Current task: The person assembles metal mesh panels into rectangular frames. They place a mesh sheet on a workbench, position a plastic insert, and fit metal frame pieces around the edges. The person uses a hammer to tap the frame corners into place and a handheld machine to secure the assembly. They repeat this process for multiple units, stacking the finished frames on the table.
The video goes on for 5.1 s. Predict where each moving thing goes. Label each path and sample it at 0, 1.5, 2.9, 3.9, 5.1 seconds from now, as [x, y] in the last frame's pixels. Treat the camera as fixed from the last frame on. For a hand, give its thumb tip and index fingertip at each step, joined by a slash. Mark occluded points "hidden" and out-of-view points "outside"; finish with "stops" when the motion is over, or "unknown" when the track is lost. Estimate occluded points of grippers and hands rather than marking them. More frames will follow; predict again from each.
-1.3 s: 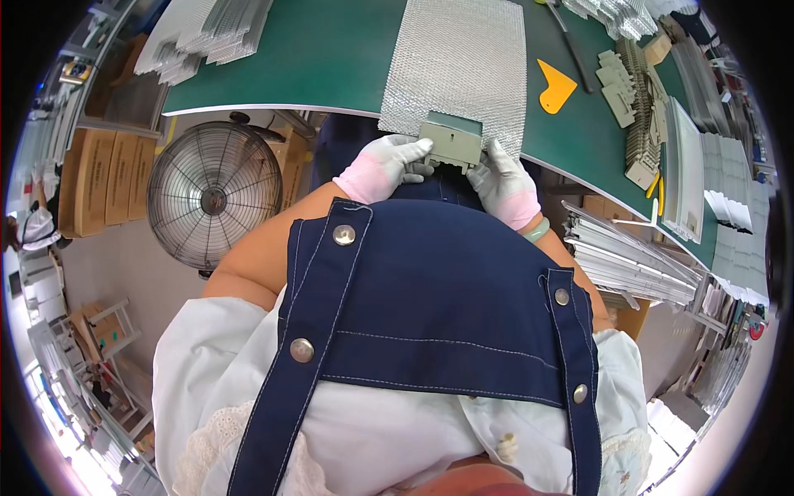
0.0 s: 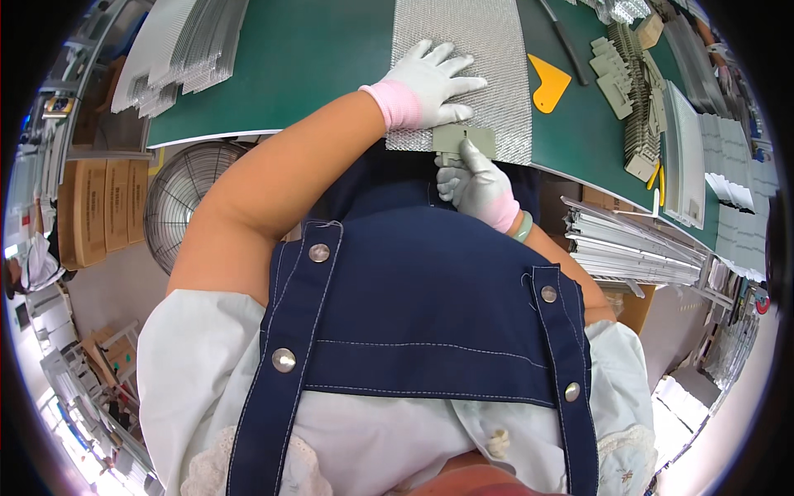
gray plastic insert: [464, 141] hidden [441, 166] stops
folding metal frame strip: hidden [635, 245] [531, 72] [519, 90] [524, 95]
left hand: [466, 113]/[482, 82] [484, 170]/[526, 135] [401, 104]/[388, 104] [382, 168]/[379, 174] [373, 154]/[383, 158]
right hand: [468, 143]/[441, 162] [585, 224]/[592, 224] [525, 145]/[538, 107] [514, 169]/[507, 171] [508, 158]/[505, 156]

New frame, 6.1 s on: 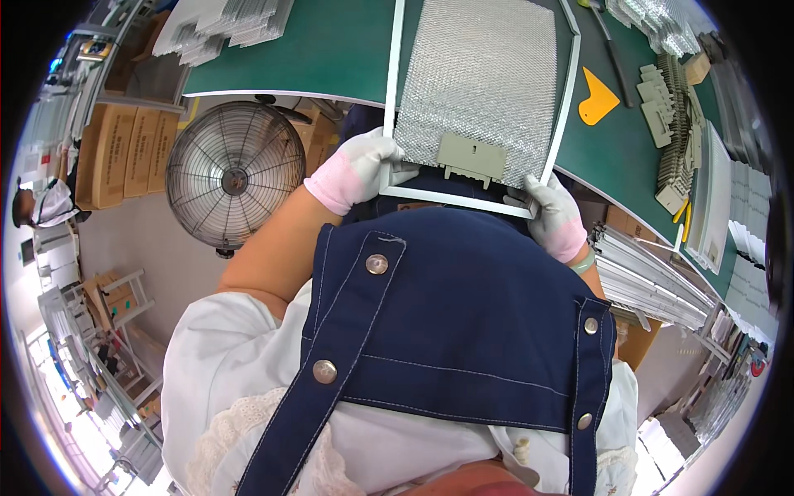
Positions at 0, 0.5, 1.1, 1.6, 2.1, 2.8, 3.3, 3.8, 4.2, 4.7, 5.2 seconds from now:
metal mesh sheet: [480, 84] [482, 89] [479, 88] [478, 96] [480, 101] [479, 105] [479, 108] [475, 104] [486, 104] [481, 104] [480, 99]
gray plastic insert: [471, 157] [471, 157] [474, 166] [469, 163] [474, 166] [472, 170] [467, 173] [466, 166] [480, 168] [473, 166] [471, 186]
folding metal frame strip: [567, 99] [561, 104] [561, 102] [560, 110] [563, 111] [560, 117] [561, 119] [556, 117] [570, 118] [560, 116] [567, 115]
left hand: [399, 148]/[420, 133] [406, 127]/[419, 121] [418, 128]/[428, 119] [415, 114]/[424, 112] [423, 126]/[436, 125] [427, 129]/[437, 128] [420, 130]/[436, 133] [418, 123]/[424, 120] [437, 133]/[447, 142] [423, 130]/[431, 125] [414, 152]/[427, 139]
right hand: [531, 175]/[521, 165] [528, 179]/[520, 163] [538, 167]/[532, 153] [530, 159]/[524, 151] [535, 156]/[523, 151] [538, 156]/[529, 147] [522, 172]/[507, 176] [527, 168]/[519, 162] [543, 165]/[530, 161] [536, 166]/[525, 163] [547, 163]/[534, 154]

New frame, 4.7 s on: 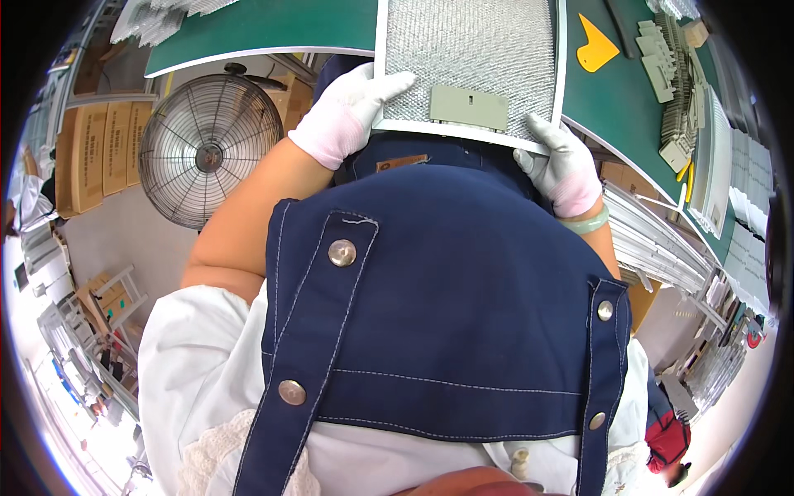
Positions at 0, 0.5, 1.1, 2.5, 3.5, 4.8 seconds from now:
metal mesh sheet: [470, 47] [470, 42] outside [560, 103] [506, 112] [474, 104]
gray plastic insert: [469, 107] [466, 135] [457, 154] [643, 232] [646, 205] [630, 191]
folding metal frame strip: [561, 60] [568, 59] [652, 28] [629, 40] [583, 25] outside
left hand: [407, 76]/[416, 72] [399, 100]/[412, 87] unknown
right hand: [536, 112]/[522, 111] [547, 110]/[532, 101] [566, 137]/[553, 97] [682, 164]/[670, 141] [625, 58]/[636, 71] outside/[542, 5]

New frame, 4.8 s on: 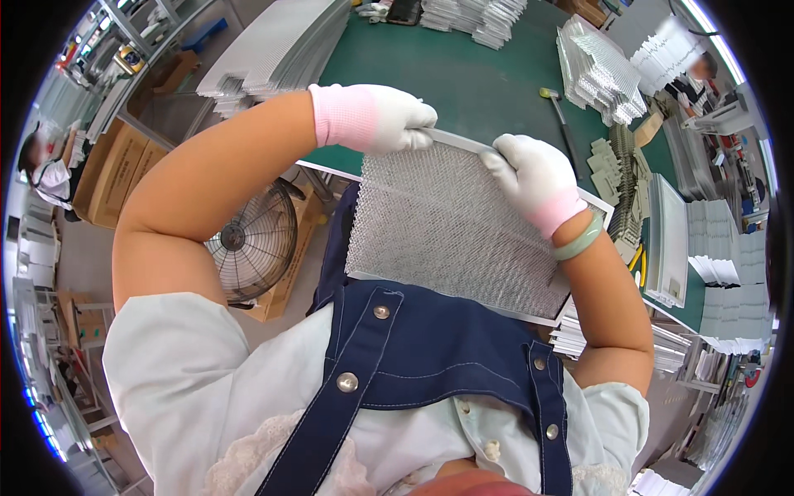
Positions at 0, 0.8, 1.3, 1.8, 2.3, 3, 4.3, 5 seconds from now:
metal mesh sheet: [453, 229] [442, 229] [448, 217] [459, 219] [449, 215] [505, 180] [517, 325] [514, 324]
gray plastic insert: [558, 275] [551, 280] [547, 283] [547, 270] [540, 274] [557, 277] [482, 204] [487, 212]
folding metal frame strip: [465, 143] [452, 153] [476, 145] [484, 138] [493, 140] [579, 128] [583, 305] [589, 310]
left hand: [426, 142]/[409, 135] [429, 146]/[412, 147] [402, 146]/[352, 155] [423, 166]/[426, 158] [433, 135]/[429, 135] [405, 170]/[408, 150] [438, 280]/[464, 259] [440, 207]/[446, 194]
right hand: [483, 154]/[501, 158] [454, 157]/[463, 164] [484, 150]/[490, 156] [496, 148]/[496, 156] [505, 151]/[502, 153] [578, 137]/[576, 141] [524, 233]/[514, 209] [526, 228]/[516, 212]

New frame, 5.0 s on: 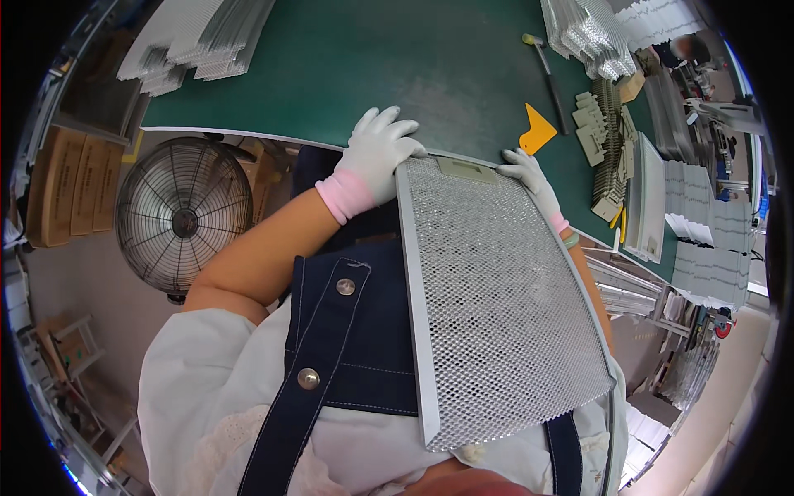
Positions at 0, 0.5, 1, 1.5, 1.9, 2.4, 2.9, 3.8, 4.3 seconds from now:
metal mesh sheet: [502, 291] [525, 276] [590, 122] [587, 115] [573, 82] [563, 59] [581, 61] [573, 54] [576, 51]
gray plastic insert: [468, 170] [470, 155] [473, 147] [475, 147] [469, 145] [501, 140] [533, 140] [513, 137] [521, 138]
folding metal frame strip: [579, 279] [601, 264] [598, 184] [603, 189] [591, 165] [617, 150] [624, 147] [632, 130] [636, 130]
left hand: [416, 167]/[422, 153] [413, 147]/[412, 141] [421, 137]/[410, 131] [417, 137]/[417, 125] [421, 136]/[421, 116] outside outside outside outside
right hand: [509, 185]/[498, 168] [504, 177]/[506, 165] [508, 170]/[515, 152] [507, 172]/[515, 153] [499, 176]/[505, 157] [646, 103]/[644, 80] [674, 83]/[701, 78] [658, 51]/[656, 22] [655, 53]/[654, 23]

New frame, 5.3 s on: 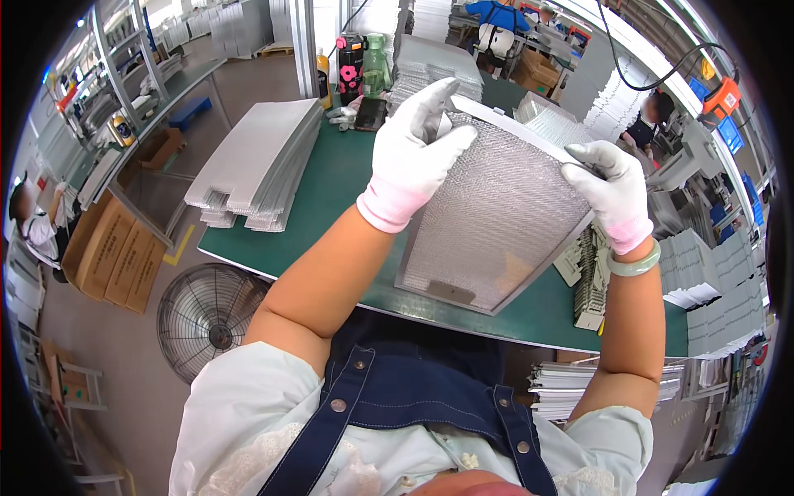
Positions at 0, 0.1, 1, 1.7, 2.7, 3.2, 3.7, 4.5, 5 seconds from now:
metal mesh sheet: [490, 213] [491, 215] [478, 226] [464, 239] [460, 245] [461, 254] [457, 247] [455, 198] [463, 195]
gray plastic insert: [452, 293] [451, 293] [445, 297] [437, 300] [437, 301] [435, 304] [435, 305] [430, 165] [446, 166]
folding metal frame strip: [550, 259] [548, 261] [538, 270] [526, 279] [524, 281] [520, 284] [518, 286] [462, 170] [470, 179]
left hand: [470, 139]/[453, 95] [469, 134]/[452, 87] [464, 155]/[447, 108] [465, 161]/[448, 119] [459, 162]/[447, 125] [466, 180]/[457, 133] [457, 173]/[446, 124] [515, 305]/[525, 261] [526, 288]/[519, 258]
right hand: [564, 171]/[565, 154] [566, 171]/[566, 154] [519, 158]/[517, 133] [487, 154]/[478, 129] [484, 161]/[480, 135] [485, 171]/[480, 141] [477, 173]/[471, 128] [501, 292]/[511, 276] [517, 228]/[527, 226]

